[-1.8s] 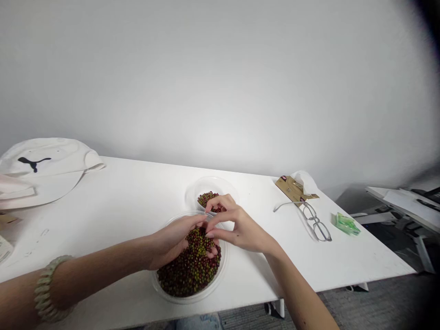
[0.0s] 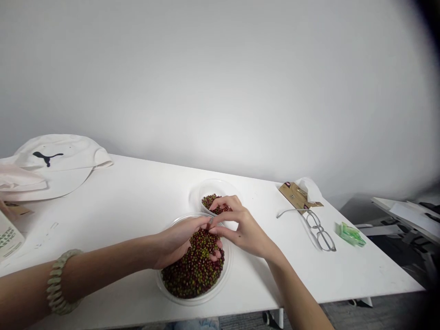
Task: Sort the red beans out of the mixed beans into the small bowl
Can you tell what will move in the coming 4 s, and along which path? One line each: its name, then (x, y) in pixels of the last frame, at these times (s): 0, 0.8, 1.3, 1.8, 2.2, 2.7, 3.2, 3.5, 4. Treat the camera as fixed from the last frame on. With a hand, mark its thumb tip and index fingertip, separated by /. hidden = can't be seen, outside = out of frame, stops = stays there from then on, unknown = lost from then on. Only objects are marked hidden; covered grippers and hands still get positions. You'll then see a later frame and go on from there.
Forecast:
red bean: hidden (212, 240) (221, 204) hidden hidden hidden hidden hidden hidden
red bean: hidden hidden hidden (207, 240) (224, 214) hidden hidden hidden hidden
red bean: hidden hidden hidden hidden hidden hidden hidden (206, 234) (216, 216)
right hand: (214, 228)/(211, 229) (216, 242)/(212, 244) (223, 205)/(222, 200) (211, 243)/(211, 243) (227, 213)/(224, 215) (208, 237)/(207, 236) (209, 239)/(204, 237) (209, 237)/(206, 238) (220, 219)/(215, 220)

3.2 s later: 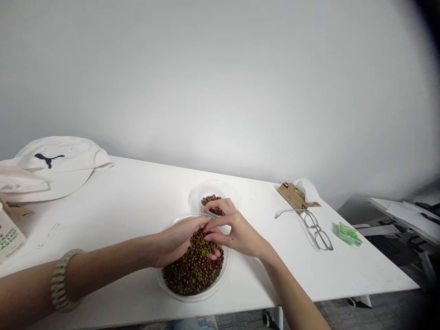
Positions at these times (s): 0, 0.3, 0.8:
red bean: hidden (205, 233) (215, 216)
right hand: (208, 238)/(203, 236) (208, 236)/(205, 237) (218, 218)/(214, 220)

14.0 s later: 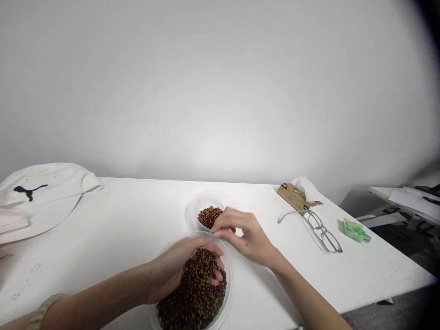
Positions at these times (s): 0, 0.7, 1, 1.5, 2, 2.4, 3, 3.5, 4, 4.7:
handful of mixed red and green beans: (201, 264) (203, 265) (196, 270) (195, 271) (200, 267) (201, 267) (199, 266) (191, 272) (197, 274) (200, 268)
red bean: (212, 233) (227, 199) hidden hidden hidden hidden hidden hidden hidden hidden
red bean: hidden hidden hidden hidden (210, 252) (225, 202) hidden hidden hidden hidden
red bean: hidden hidden hidden hidden hidden hidden hidden hidden (199, 261) (229, 202)
left hand: (213, 245)/(222, 260) (215, 244)/(223, 256) (211, 243)/(222, 261) (213, 241)/(227, 261) (213, 245)/(221, 264) (214, 248)/(223, 261) (214, 251)/(223, 263) (213, 241)/(229, 247) (211, 241)/(221, 267) (208, 241)/(221, 260)
right hand: (217, 233)/(213, 236) (231, 201)/(227, 201) (206, 259)/(204, 256) (201, 266)/(205, 269) (216, 250)/(213, 252) (229, 206)/(223, 203) (232, 205)/(227, 202) (196, 269)/(195, 270) (205, 259)/(199, 262) (234, 204)/(229, 204)

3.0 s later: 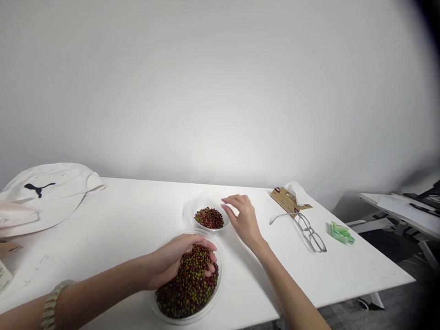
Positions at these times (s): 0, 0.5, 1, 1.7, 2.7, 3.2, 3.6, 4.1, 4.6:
handful of mixed red and green beans: (195, 258) (188, 263) (193, 264) (195, 260) (195, 260) (187, 268) (189, 265) (197, 258) (197, 259)
red bean: hidden hidden (195, 254) (224, 203) hidden hidden hidden hidden hidden
red bean: hidden hidden hidden hidden hidden hidden hidden (200, 240) (226, 204)
left hand: (209, 245)/(217, 256) (208, 237)/(222, 243) (206, 237)/(214, 259) (204, 237)/(215, 254) (206, 241)/(215, 255) (210, 241)/(221, 248) (208, 240)/(219, 256) (208, 236)/(217, 258) (207, 240)/(215, 251)
right hand: (227, 206)/(222, 203) (193, 261)/(192, 263) (201, 251)/(195, 255) (228, 205)/(224, 205) (210, 228)/(209, 226) (191, 270)/(191, 268) (195, 260)/(195, 263) (209, 238)/(202, 241) (230, 205)/(226, 205)

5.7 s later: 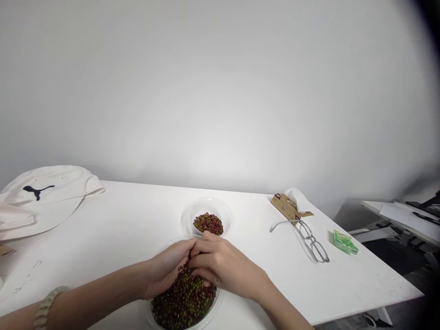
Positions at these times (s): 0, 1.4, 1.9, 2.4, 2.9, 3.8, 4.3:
handful of mixed red and green beans: (187, 276) (196, 268) (196, 265) (185, 277) (195, 267) (186, 272) (191, 272)
left hand: (207, 245)/(219, 256) (204, 242)/(214, 258) (205, 243)/(214, 258) (205, 245)/(216, 257) (204, 246)/(213, 257) (205, 245)/(212, 260) (206, 248)/(214, 264)
right hand: (194, 273)/(193, 276) (225, 209)/(222, 203) (216, 221)/(215, 219) (195, 278)/(192, 282) (221, 217)/(214, 214) (199, 262)/(195, 260) (206, 256)/(199, 258)

